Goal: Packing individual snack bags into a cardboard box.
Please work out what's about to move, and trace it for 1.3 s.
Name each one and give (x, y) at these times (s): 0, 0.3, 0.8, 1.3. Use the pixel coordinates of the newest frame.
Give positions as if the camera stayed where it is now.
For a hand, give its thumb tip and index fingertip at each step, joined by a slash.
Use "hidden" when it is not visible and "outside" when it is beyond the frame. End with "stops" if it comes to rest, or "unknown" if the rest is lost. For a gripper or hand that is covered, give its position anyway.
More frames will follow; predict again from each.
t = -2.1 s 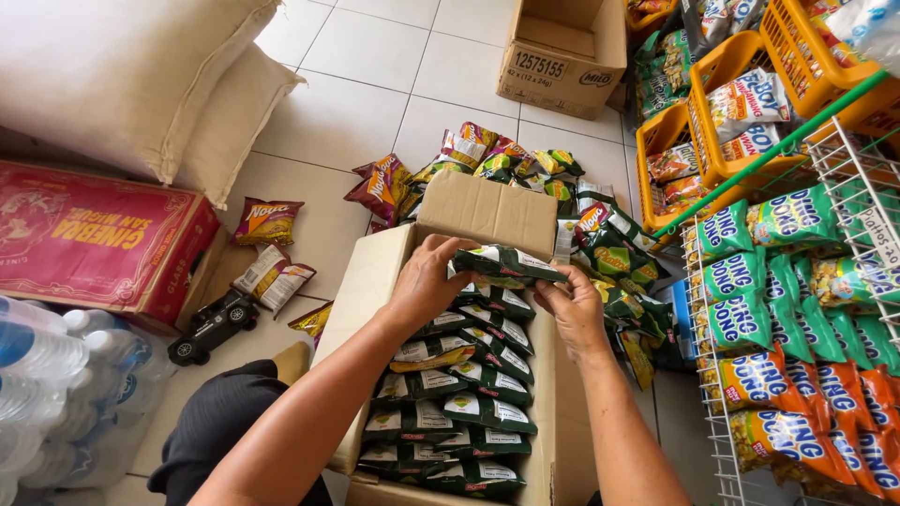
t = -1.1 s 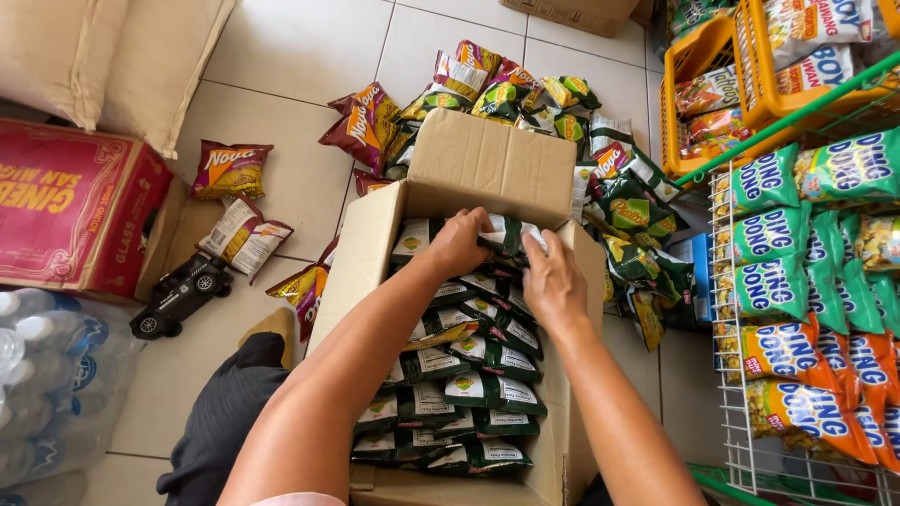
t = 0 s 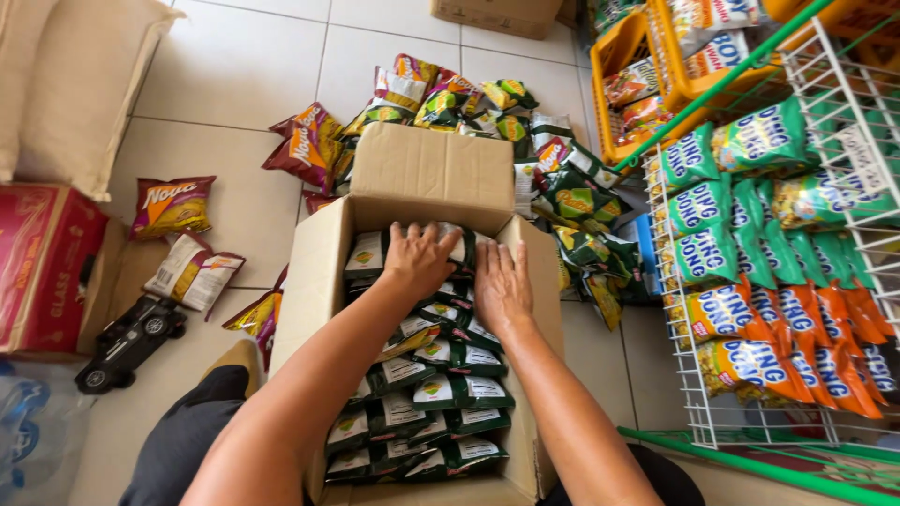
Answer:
open cardboard box of snack bags: (422, 337) (422, 337) (407, 347) (379, 346)
dark green Piattos snack bag: (461, 249) (494, 271) (474, 289) (474, 289)
left hand: (452, 269)/(457, 228) (475, 282)/(493, 234) outside/(496, 428) outside/(422, 504)
right hand: (484, 275)/(485, 242) (493, 278)/(502, 236) (500, 345)/(541, 292) (471, 329)/(491, 289)

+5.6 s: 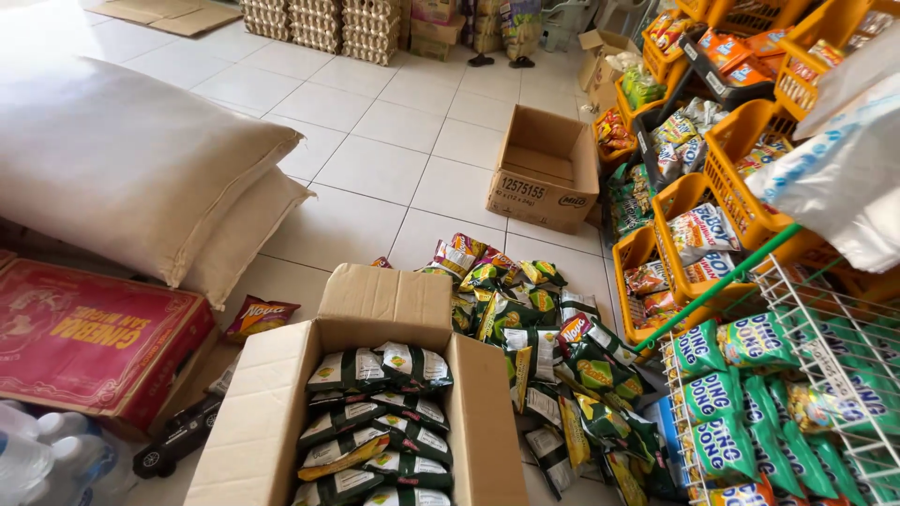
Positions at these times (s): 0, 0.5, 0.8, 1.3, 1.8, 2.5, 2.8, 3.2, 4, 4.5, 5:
dark green Piattos snack bag: hidden hidden hidden (599, 428) (596, 420) (586, 414) (576, 379) (488, 410) (419, 440) (422, 430) (429, 384)

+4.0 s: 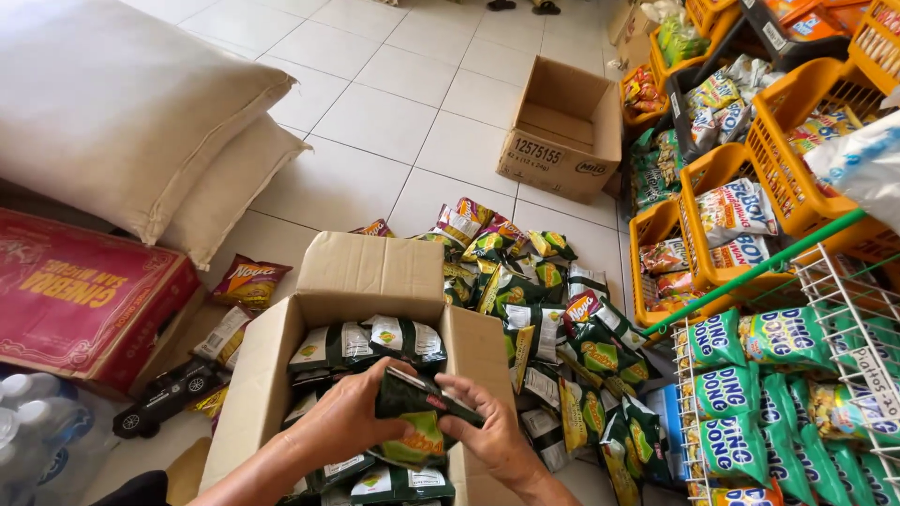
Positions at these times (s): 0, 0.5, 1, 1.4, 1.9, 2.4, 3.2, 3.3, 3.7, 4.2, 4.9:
dark green Piattos snack bag: (419, 417) (422, 407) (432, 359) (419, 339) (383, 340) (391, 482) (397, 372) (396, 351) (398, 348) (389, 350) (404, 334)
left hand: (408, 441)/(411, 381) (415, 421)/(408, 370) (404, 386)/(405, 338) (381, 356)/(376, 316) (348, 342)/(328, 303) (361, 478)/(354, 451) (373, 365)/(365, 349) (369, 344)/(362, 331) (386, 350)/(359, 310) (369, 325)/(354, 291) (390, 327)/(351, 292)
right hand: (440, 425)/(438, 381) (439, 421)/(431, 404) (445, 384)/(446, 351) (443, 355)/(446, 321) (418, 350)/(418, 326) (430, 467)/(428, 464) (430, 377)/(429, 357) (428, 359)/(429, 335) (411, 365)/(410, 317) (414, 355)/(397, 326) (426, 345)/(398, 316)

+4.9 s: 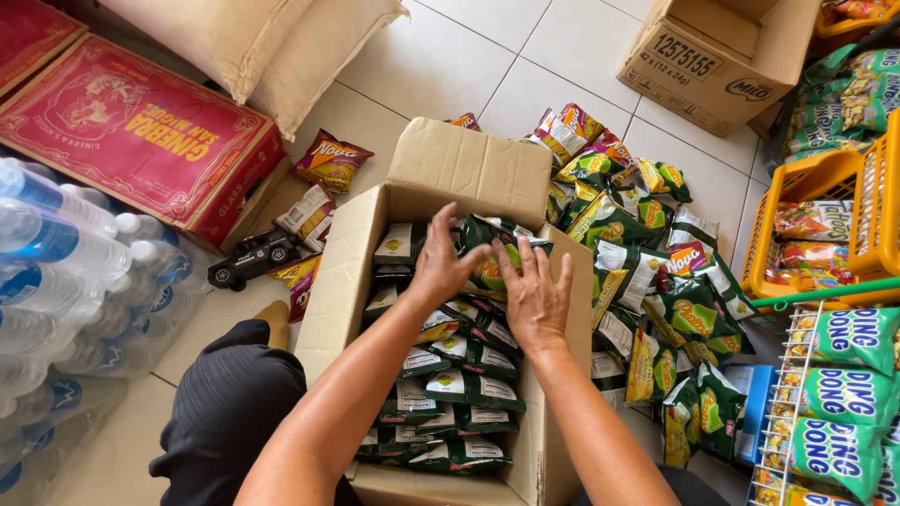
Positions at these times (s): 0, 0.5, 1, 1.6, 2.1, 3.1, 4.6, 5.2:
dark green Piattos snack bag: hidden hidden hidden hidden (627, 282) (593, 293) (532, 344) (518, 325)
left hand: (487, 249)/(450, 204) (488, 284)/(454, 224) (481, 299)/(498, 236) (519, 308)/(527, 234) (664, 320)/(641, 300) (597, 300)/(552, 301) (516, 326)/(508, 297) (500, 341)/(486, 286)
right hand: (525, 276)/(499, 239) (521, 283)/(499, 239) (529, 286)/(518, 235) (587, 267)/(629, 235) (624, 299)/(649, 278) (589, 284)/(613, 268) (535, 358)/(545, 312) (527, 331)/(527, 303)

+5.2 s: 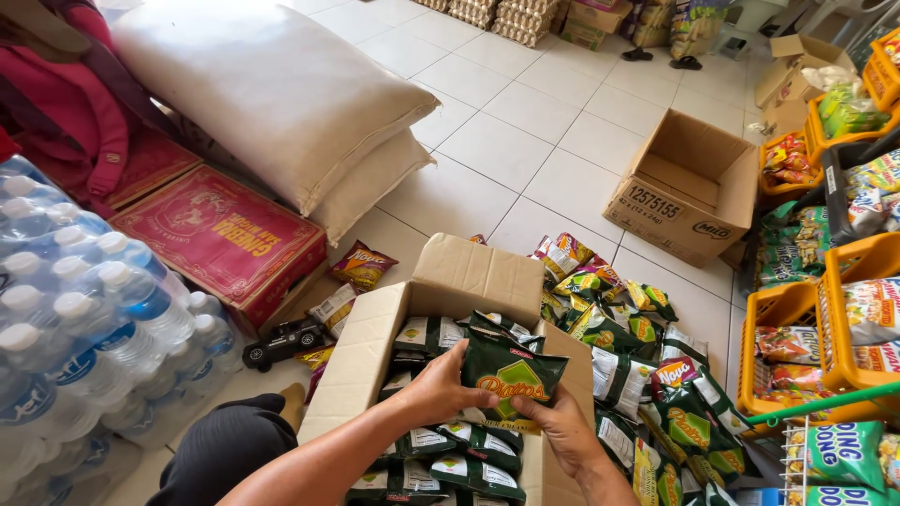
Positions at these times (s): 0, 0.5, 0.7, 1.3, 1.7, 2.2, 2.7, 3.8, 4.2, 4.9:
dark green Piattos snack bag: (509, 382) (496, 359) (497, 372) (497, 381) (498, 387) (502, 383) (500, 377) (496, 381) (490, 380) (493, 372)
left hand: (494, 401)/(483, 355) (478, 363)/(469, 334) (481, 377)/(473, 349) (478, 385)/(455, 364) (479, 387)/(457, 368) (487, 397)/(464, 355) (472, 411)/(482, 375) (471, 420)/(488, 370) (473, 406)/(491, 349) (651, 487)/(646, 452)
right hand: (518, 400)/(518, 378) (531, 381)/(534, 359) (526, 385)/(531, 361) (512, 407)/(544, 370) (501, 426)/(516, 388) (505, 422)/(512, 372) (503, 423)/(510, 371) (507, 432)/(506, 382) (600, 403)/(605, 377) (653, 500)/outside

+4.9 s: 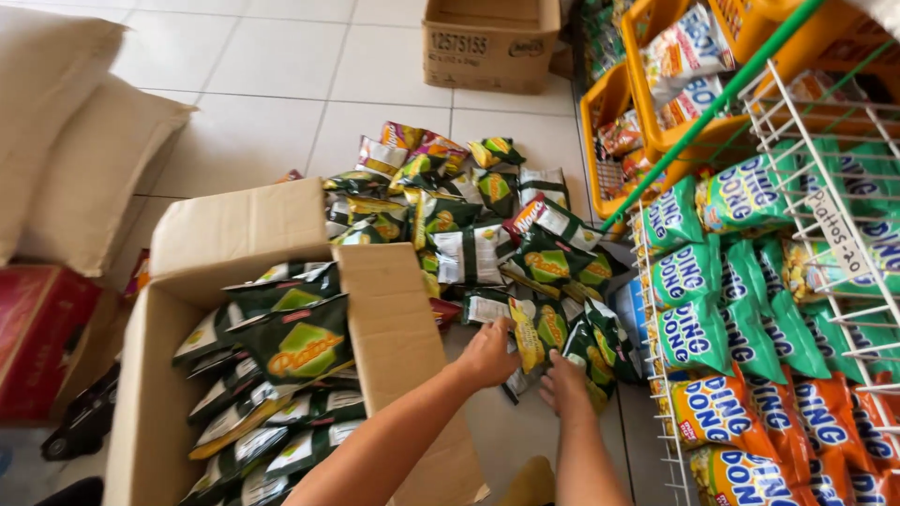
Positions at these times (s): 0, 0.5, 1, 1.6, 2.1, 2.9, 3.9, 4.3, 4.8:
dark green Piattos snack bag: (541, 332) (549, 328) (535, 310) (402, 272) (210, 404) (239, 400) (279, 392) (263, 398) (264, 401)
left hand: (519, 355)/(510, 323) (533, 325)/(530, 292) (534, 332)/(526, 310) (394, 303)/(373, 279) (234, 407)/(214, 381) (258, 429)/(221, 384) (291, 410)/(253, 372) stops
right hand: (551, 351)/(555, 355) (530, 358)/(543, 377) (529, 329)/(524, 322) (448, 274)/(449, 267) (299, 391)/(316, 379) (338, 379)/(350, 344) (348, 389)/(370, 348) (329, 382)/(360, 317) (324, 384)/(355, 316)

